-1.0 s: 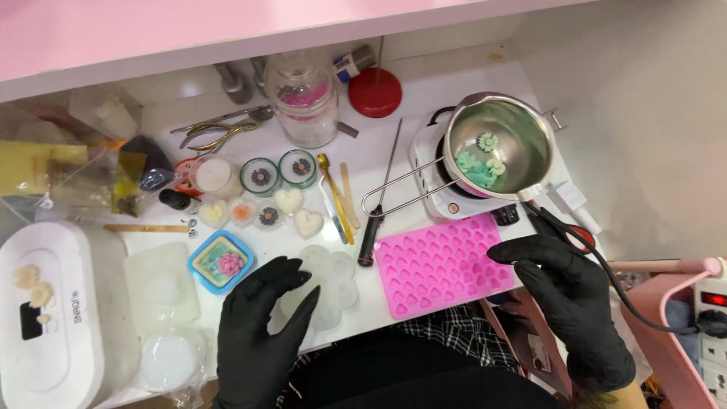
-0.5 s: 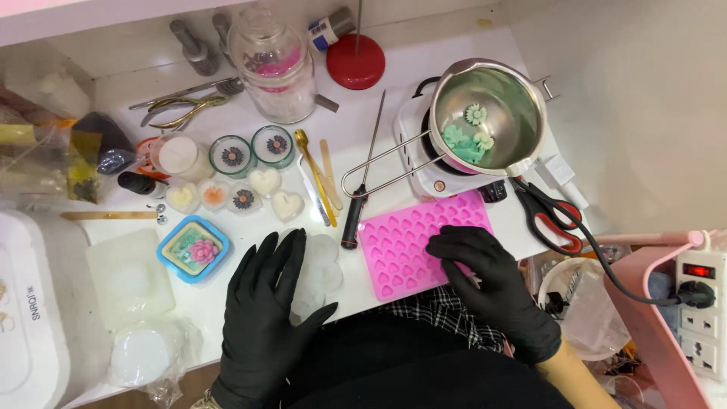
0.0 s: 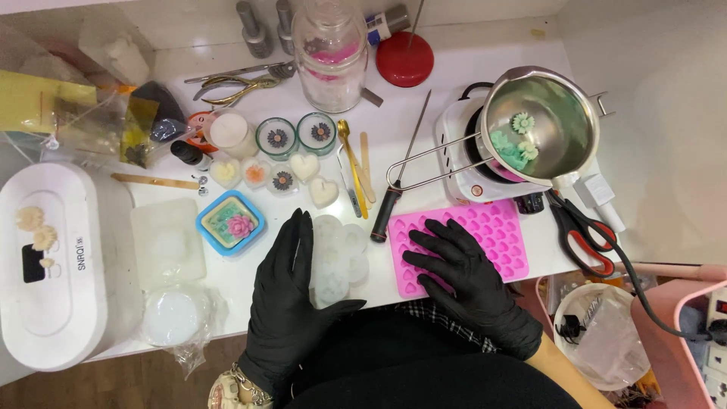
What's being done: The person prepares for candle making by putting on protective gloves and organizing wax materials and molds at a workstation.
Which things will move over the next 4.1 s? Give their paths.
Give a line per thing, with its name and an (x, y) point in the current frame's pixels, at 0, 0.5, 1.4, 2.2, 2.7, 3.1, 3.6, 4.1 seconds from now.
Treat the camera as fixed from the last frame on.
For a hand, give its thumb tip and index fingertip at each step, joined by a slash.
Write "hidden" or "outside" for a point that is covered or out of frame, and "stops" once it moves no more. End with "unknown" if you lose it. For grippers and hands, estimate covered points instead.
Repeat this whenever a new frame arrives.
left hand: (358, 303)/(308, 216) (354, 292)/(299, 215) (381, 7)/outside unknown
right hand: (422, 282)/(406, 254) (424, 282)/(406, 256) (436, 265)/(423, 242) (434, 265)/(420, 243) (436, 268)/(421, 248) (432, 280)/(411, 265) (461, 319)/(427, 300) (494, 341)/(476, 320)

